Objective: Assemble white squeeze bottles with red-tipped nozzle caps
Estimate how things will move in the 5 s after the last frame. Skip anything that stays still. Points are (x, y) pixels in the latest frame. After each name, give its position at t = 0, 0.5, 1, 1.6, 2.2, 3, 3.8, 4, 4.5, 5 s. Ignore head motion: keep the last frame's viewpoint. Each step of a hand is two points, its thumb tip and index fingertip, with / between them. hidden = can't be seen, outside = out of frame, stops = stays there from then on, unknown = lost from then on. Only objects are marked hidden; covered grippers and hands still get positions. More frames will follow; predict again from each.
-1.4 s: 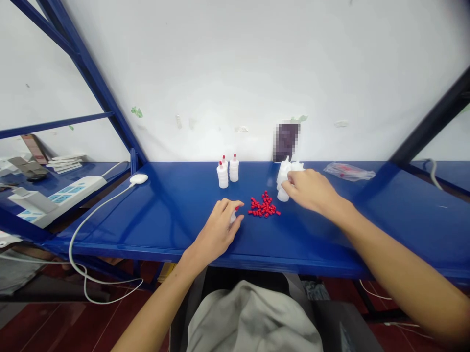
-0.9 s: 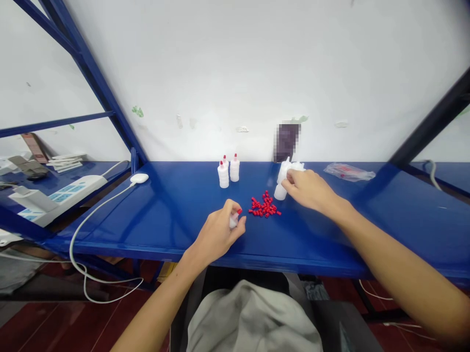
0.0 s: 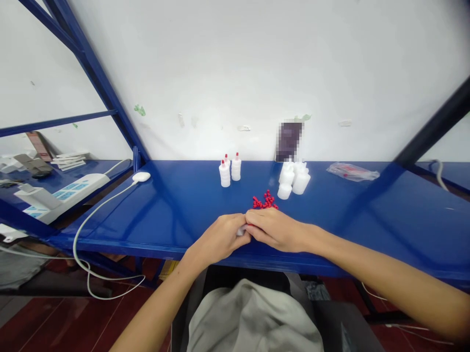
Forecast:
stack of white nozzle caps: (241, 231) (238, 222) (240, 229) (241, 221) (241, 219) (242, 220) (242, 220) (244, 221) hidden hidden
left hand: (249, 230)/(247, 235) (245, 220)/(243, 225) (248, 230)/(243, 233) (246, 224)/(247, 223) (246, 226)/(250, 218) (252, 223)/(248, 226) (254, 226)/(251, 210) (256, 230)/(253, 203) (226, 172)/(221, 171) (227, 173)/(223, 173)
right hand: (246, 228)/(254, 233) (262, 206)/(270, 212) (263, 225)/(264, 223) (256, 218)/(255, 216) (296, 170)/(299, 177) (248, 218)/(257, 222) (262, 207)/(269, 209) (252, 214)/(262, 221) (300, 161)/(300, 170) (281, 191)/(286, 195)

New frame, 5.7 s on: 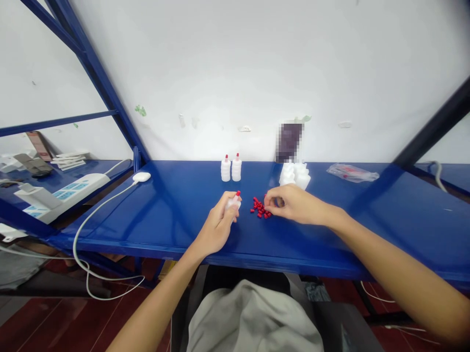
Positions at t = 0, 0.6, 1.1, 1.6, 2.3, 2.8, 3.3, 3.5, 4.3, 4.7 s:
stack of white nozzle caps: (233, 205) (241, 224) (241, 219) (242, 224) (252, 221) (253, 224) (249, 219) (250, 221) (246, 224) (253, 227)
white nozzle cap: hidden hidden (245, 216) (273, 196) (289, 197) (301, 197) stops
left hand: (236, 203)/(241, 201) (248, 226)/(249, 226) (247, 222)/(248, 213) (257, 227)/(252, 212) (259, 226)/(256, 222) (254, 226)/(255, 228) (253, 223)/(253, 222) (256, 225)/(256, 215) (250, 221)/(248, 224) (259, 225)/(254, 230)
right hand: (269, 209)/(270, 215) (252, 220)/(257, 223) (261, 209)/(266, 211) (280, 193)/(287, 202) (291, 206)/(302, 209) (259, 211)/(270, 224) (260, 212)/(267, 217) (268, 211)/(277, 219) (274, 200)/(282, 202) (261, 208)/(274, 221)

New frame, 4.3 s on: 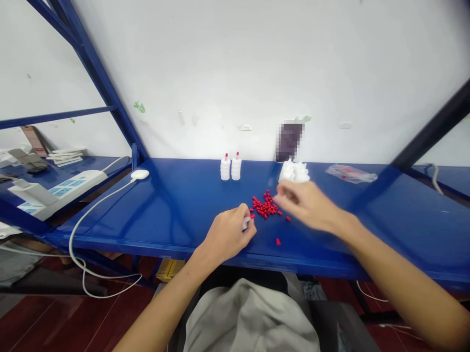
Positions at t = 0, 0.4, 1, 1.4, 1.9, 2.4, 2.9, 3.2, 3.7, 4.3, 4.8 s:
stack of white nozzle caps: (246, 223) (252, 226) (249, 223) (241, 224) (245, 214) (246, 215) (247, 216) (245, 212) (243, 217) (253, 224) (252, 217)
white nozzle cap: hidden hidden (252, 222) (316, 178) (299, 186) hidden hidden hidden hidden hidden hidden
white nozzle cap: hidden hidden hidden hidden hidden hidden (250, 216) (257, 208) (304, 188) hidden hidden
left hand: (250, 220)/(248, 223) (258, 225)/(254, 230) (252, 226)/(254, 215) (241, 224)/(244, 230) (245, 214)/(253, 218) (251, 220)/(249, 234) (256, 216)/(253, 218) (261, 224)/(258, 203) (262, 221)/(256, 215) (261, 226)/(257, 229) (258, 222)/(259, 206)
right hand: (274, 200)/(282, 202) (261, 207)/(274, 221) (255, 222)/(262, 227) (317, 173)/(325, 185) (290, 187)/(297, 197) (254, 218)/(265, 229) (265, 205)/(272, 211) (269, 204)/(276, 215) (308, 181)/(317, 194) (256, 216)/(270, 227) (262, 207)/(270, 214)

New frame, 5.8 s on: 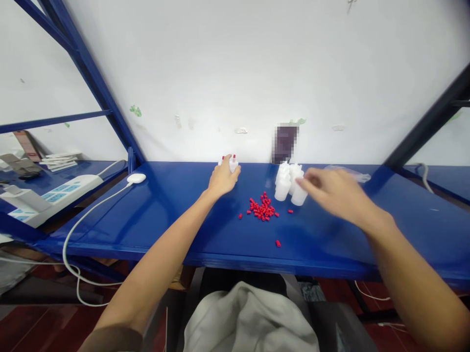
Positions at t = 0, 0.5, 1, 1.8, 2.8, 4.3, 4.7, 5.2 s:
stack of white nozzle caps: (234, 168) (234, 179) (214, 194) (229, 198) (242, 197) (226, 182) (228, 202) (233, 222)
pile of red tips: (262, 208) (262, 208) (262, 208) (262, 208) (261, 209) (247, 200) (246, 203) (248, 199)
left hand: (239, 168)/(233, 158) (240, 171)/(234, 169) (223, 193)/(220, 186) (236, 208)/(230, 203) (256, 219)/(244, 200) (241, 183)/(232, 187) (237, 201)/(229, 202) (245, 224)/(236, 226)
right hand: (295, 184)/(304, 193) (275, 242)/(275, 212) (286, 245)/(281, 223) (277, 209)/(276, 212) (261, 224)/(264, 198) (237, 204)/(249, 192) (239, 191)/(250, 188) (237, 219)/(248, 225)

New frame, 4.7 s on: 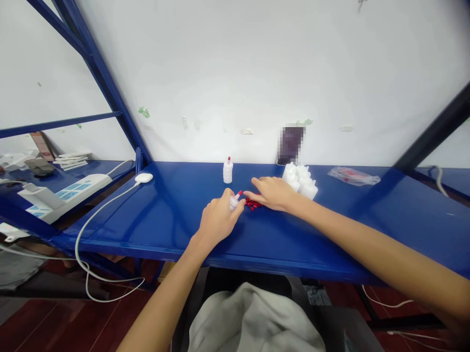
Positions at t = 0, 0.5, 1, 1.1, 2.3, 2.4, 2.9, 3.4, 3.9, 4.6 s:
stack of white nozzle caps: (234, 202) (240, 222) (241, 219) (241, 221) (242, 221) (241, 221) (246, 231) (244, 227) (234, 220) (236, 221)
white nozzle cap: hidden hidden hidden hidden (244, 219) (244, 219) (289, 205) (291, 204) hidden hidden
white nozzle cap: hidden hidden hidden hidden hidden hidden hidden hidden (237, 218) (259, 206)
left hand: (244, 201)/(235, 203) (252, 224)/(243, 226) (250, 220)/(244, 217) (252, 220)/(245, 218) (251, 223)/(246, 219) (252, 223)/(246, 217) (252, 230)/(248, 231) (253, 227)/(247, 229) (244, 218)/(239, 223) (246, 222)/(245, 218)
right hand: (245, 192)/(255, 189) (245, 219)/(255, 226) (279, 192)/(285, 200) (282, 196)/(287, 202) (247, 214)/(253, 220) (249, 213)/(256, 221) (290, 204)/(298, 209) (248, 226)/(255, 231) (260, 195)/(271, 207) (266, 201)/(271, 211)

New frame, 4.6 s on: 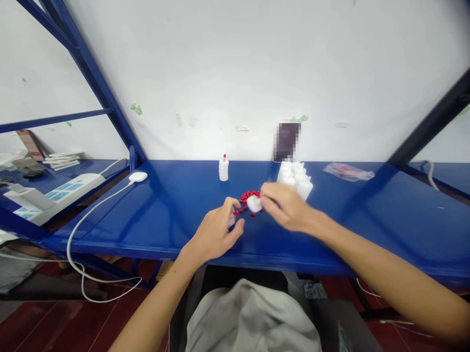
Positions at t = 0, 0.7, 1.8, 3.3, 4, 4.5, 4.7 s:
stack of white nozzle caps: (231, 219) (231, 217) hidden (222, 209) (227, 212) (233, 203) (231, 201)
white nozzle cap: (254, 203) (284, 197) (284, 198) hidden hidden hidden hidden
left hand: (242, 219)/(241, 216) (239, 212)/(241, 217) (240, 217)/(238, 229) (221, 207)/(226, 214) (234, 215)/(231, 219) (243, 207)/(240, 210) (239, 202)/(238, 205)
right hand: (261, 198)/(267, 208) (288, 192)/(299, 203) (246, 212)/(258, 224) (283, 182)/(294, 192) (256, 222)/(257, 224) (252, 216)/(250, 218) (248, 209)/(247, 211)

